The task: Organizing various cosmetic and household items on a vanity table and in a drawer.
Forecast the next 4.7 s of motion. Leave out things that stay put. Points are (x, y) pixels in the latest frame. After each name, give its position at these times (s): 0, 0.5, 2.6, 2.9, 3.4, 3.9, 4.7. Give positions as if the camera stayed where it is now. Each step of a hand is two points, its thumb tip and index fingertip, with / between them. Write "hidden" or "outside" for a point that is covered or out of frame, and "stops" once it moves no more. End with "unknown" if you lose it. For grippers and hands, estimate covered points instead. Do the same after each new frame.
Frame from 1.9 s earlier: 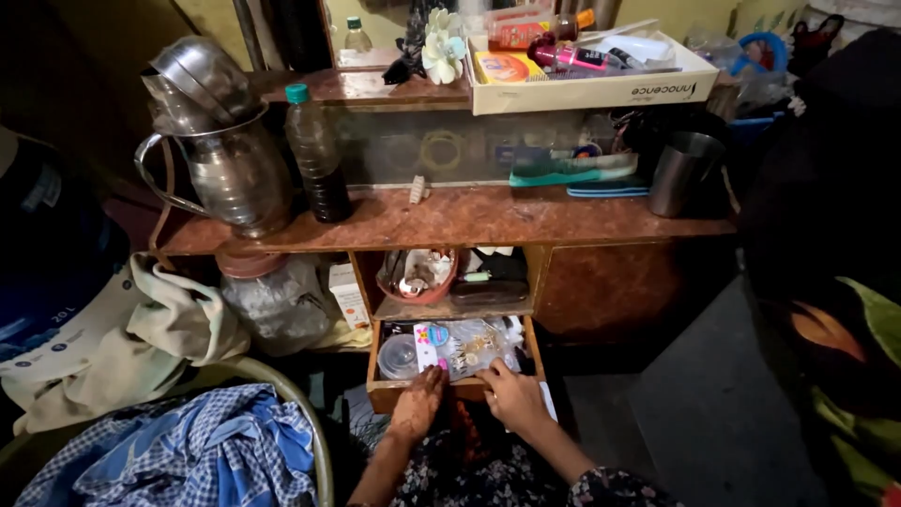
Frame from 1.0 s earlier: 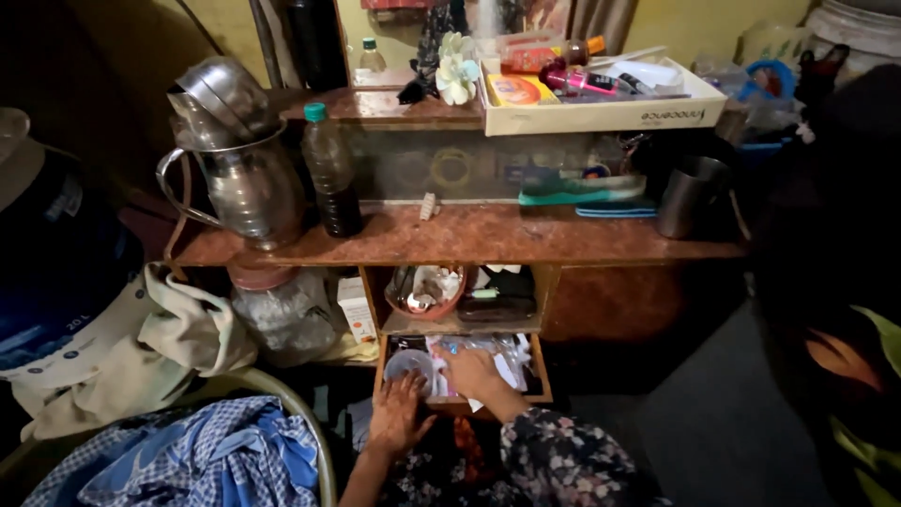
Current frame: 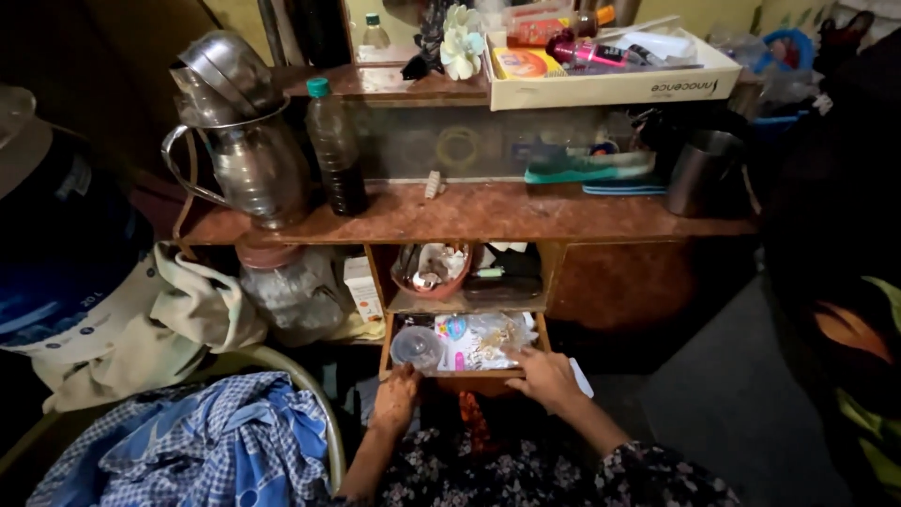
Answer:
folded white paper slip: (580, 377) (569, 366) (665, 50) (564, 90) (517, 82) (530, 100) (688, 75)
left hand: (411, 386)/(419, 373) (419, 344)/(418, 344) unknown
right hand: (508, 382)/(505, 346) (504, 353)/(516, 333) (620, 28)/(635, 21) (560, 28)/(548, 62) (537, 70)/(535, 55) (573, 103)/(544, 77) (700, 69)/(702, 61)

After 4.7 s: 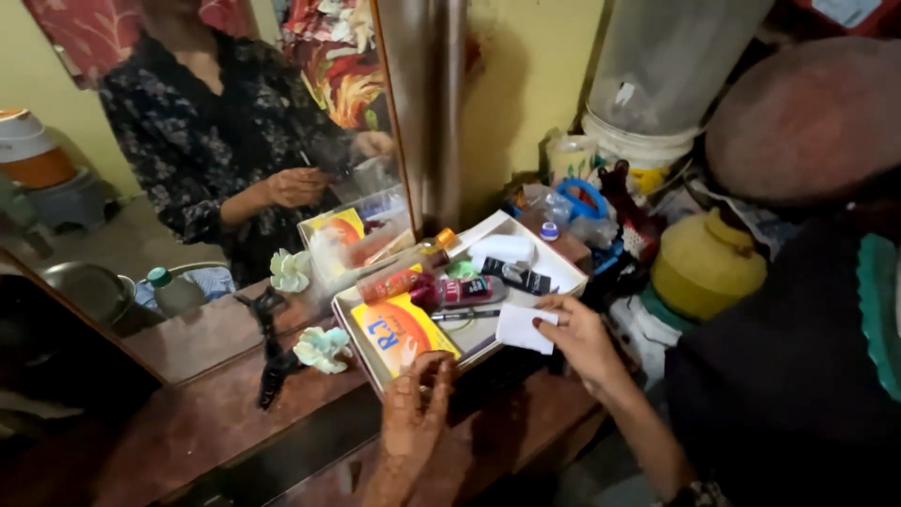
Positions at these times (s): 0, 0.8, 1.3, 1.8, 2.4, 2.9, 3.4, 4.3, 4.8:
folded white paper slip: (527, 328) (551, 277) (565, 247) (632, 310) (615, 328) (514, 428) (466, 356) (488, 342) (485, 358)
long white jewellery card in clear sleeve: (476, 234) (456, 248) (489, 237) (521, 278) (494, 250) (397, 359) (355, 429) (359, 469) (358, 448)
left hand: (447, 370)/(449, 358) (412, 385)/(415, 377) (408, 402)/(411, 394) (416, 383)/(408, 365) (460, 278)/(470, 256) (367, 340)/(360, 306) (350, 363)/(381, 372) (372, 404)/(402, 400) (383, 414)/(408, 387)
right hand: (534, 323)/(530, 309) (488, 241)/(482, 239) (542, 225)/(536, 221) (585, 269)/(568, 256) (591, 259)/(573, 240) (472, 374)/(469, 355) (385, 314)/(377, 296) (406, 329)/(410, 338) (403, 360)/(389, 355)

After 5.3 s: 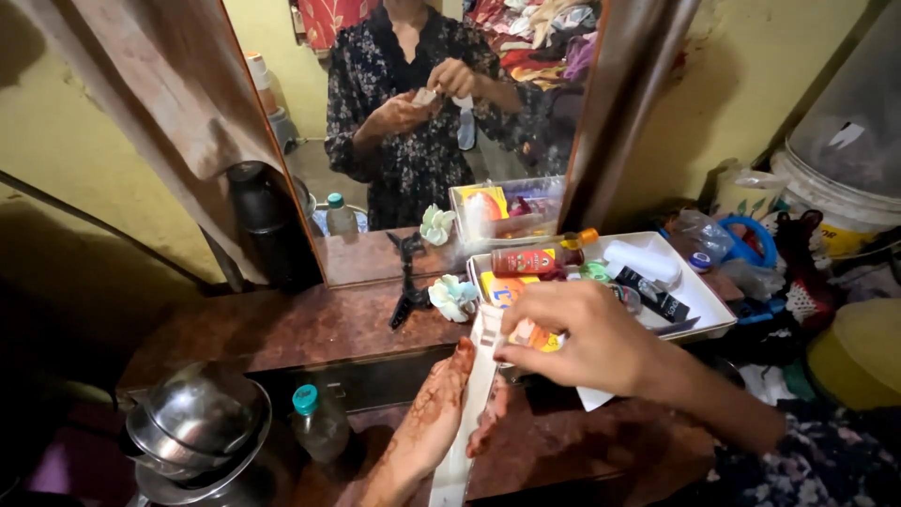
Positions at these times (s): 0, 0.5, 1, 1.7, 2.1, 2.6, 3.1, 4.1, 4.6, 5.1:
folded white paper slip: (594, 396) (588, 376) (582, 356) (593, 368) (598, 364) (620, 342) (598, 399) (564, 380) (585, 373) (597, 368)
long white jewellery card in clear sleeve: (467, 415) (471, 418) (470, 412) (451, 426) (442, 432) (473, 383) (442, 428) (447, 426) (452, 420) (469, 394)
left hand: (457, 341)/(495, 403) (456, 350)/(501, 418) (472, 359)/(500, 390) (475, 348)/(513, 361) (482, 373)/(503, 377) (486, 375)/(482, 398) (490, 381)/(494, 389) (456, 323)/(476, 392) (448, 318)/(479, 384) (449, 318)/(488, 383)
right hand: (509, 350)/(510, 324) (501, 350)/(495, 330) (511, 295)/(513, 292) (506, 302)/(500, 304) (513, 332)/(509, 324) (521, 332)/(525, 318) (511, 360)/(523, 346) (487, 326)/(500, 310) (487, 319)/(491, 297) (483, 339)/(485, 316)

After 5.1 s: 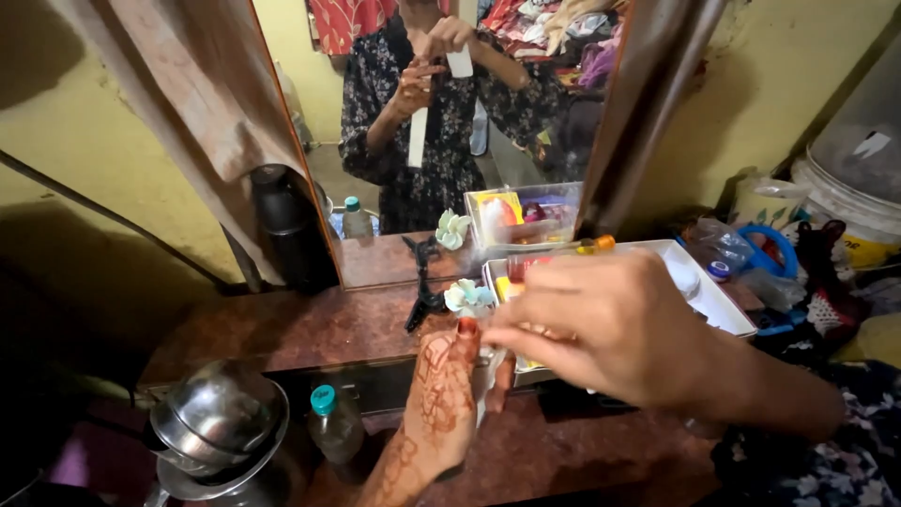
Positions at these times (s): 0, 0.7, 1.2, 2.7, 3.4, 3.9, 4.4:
folded white paper slip: (610, 371) (626, 364) (619, 340) (594, 324) (598, 346) (602, 364) hidden
long white jewellery card in clear sleeve: (481, 394) (468, 417) (468, 415) (469, 404) stops
left hand: (462, 318)/(500, 385) (458, 296)/(496, 365) (454, 302)/(496, 358) (448, 299)/(517, 310) (448, 327)/(500, 296) (460, 297)/(486, 339) (457, 313)/(474, 322)
right hand: (497, 340)/(499, 317) (500, 314)/(484, 308) (498, 305)/(480, 296) (494, 270)/(501, 260) (500, 318)/(511, 300) (506, 315)/(508, 295) (498, 279)/(500, 261)

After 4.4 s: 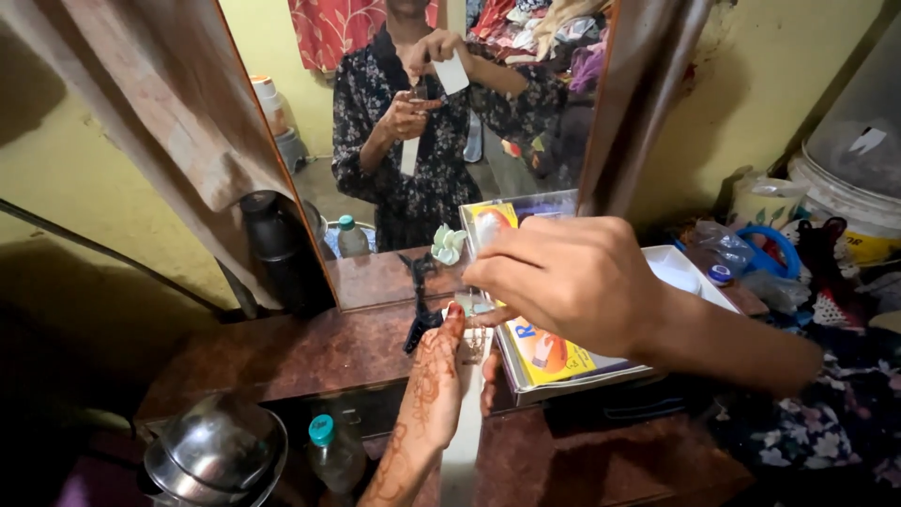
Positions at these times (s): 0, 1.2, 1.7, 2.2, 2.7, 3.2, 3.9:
folded white paper slip: hidden (596, 372) (595, 375) (578, 368) (561, 361) (553, 391) (572, 404)
long white jewellery card in clear sleeve: (465, 415) (459, 417) (453, 414) (479, 414) (459, 391) (494, 409) (507, 408)
left hand: (448, 325)/(467, 333) (440, 308)/(489, 357) (442, 311)/(485, 333) (438, 303)/(468, 303) (429, 294)/(479, 281) (431, 284)/(464, 271) (479, 333)/(458, 288)
right hand: (479, 293)/(480, 275) (485, 321)/(465, 315) (485, 323)/(470, 323) (471, 336)/(466, 313) (486, 299)/(479, 272) (470, 350)/(481, 353) (497, 355)/(495, 351)

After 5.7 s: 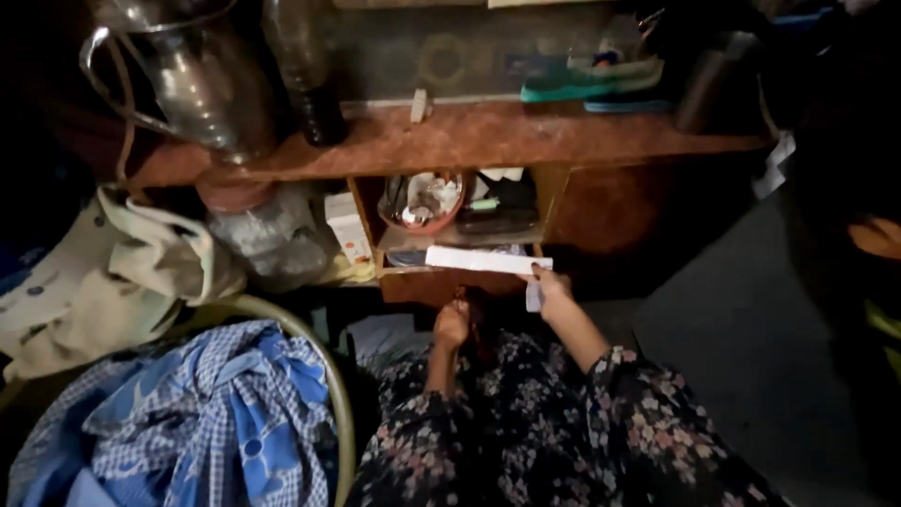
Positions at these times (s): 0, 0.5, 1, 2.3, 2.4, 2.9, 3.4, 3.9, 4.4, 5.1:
small wooden drawer: (460, 273) (456, 304) (451, 319) (451, 319) (451, 319) (451, 319) (451, 319) (451, 319) (452, 321) (456, 281)
folded white paper slip: (534, 296) (522, 324) (554, 344) (558, 361) (557, 363) (522, 334) (537, 333) (582, 323) (567, 334) (577, 327)
long white jewellery card in clear sleeve: (487, 261) (467, 301) (477, 320) hidden hidden hidden hidden hidden hidden hidden
left hand: (465, 300)/(464, 309) (466, 364)/(460, 365) (437, 341)/(427, 329) (436, 330)/(437, 329) (434, 337)/(436, 334) (506, 331)/(502, 325) (493, 345)/(485, 336) (450, 373)/(429, 352) (479, 393)/(434, 349) (468, 328)/(447, 288)
right hand: (533, 266)/(531, 268) (507, 286)/(514, 285) (519, 321)/(519, 314) (536, 331)/(530, 328) (533, 331)/(526, 327) (520, 286)/(511, 285) (538, 327)/(534, 321) (577, 334)/(579, 331) (518, 345)/(540, 320) (514, 278)/(519, 278)

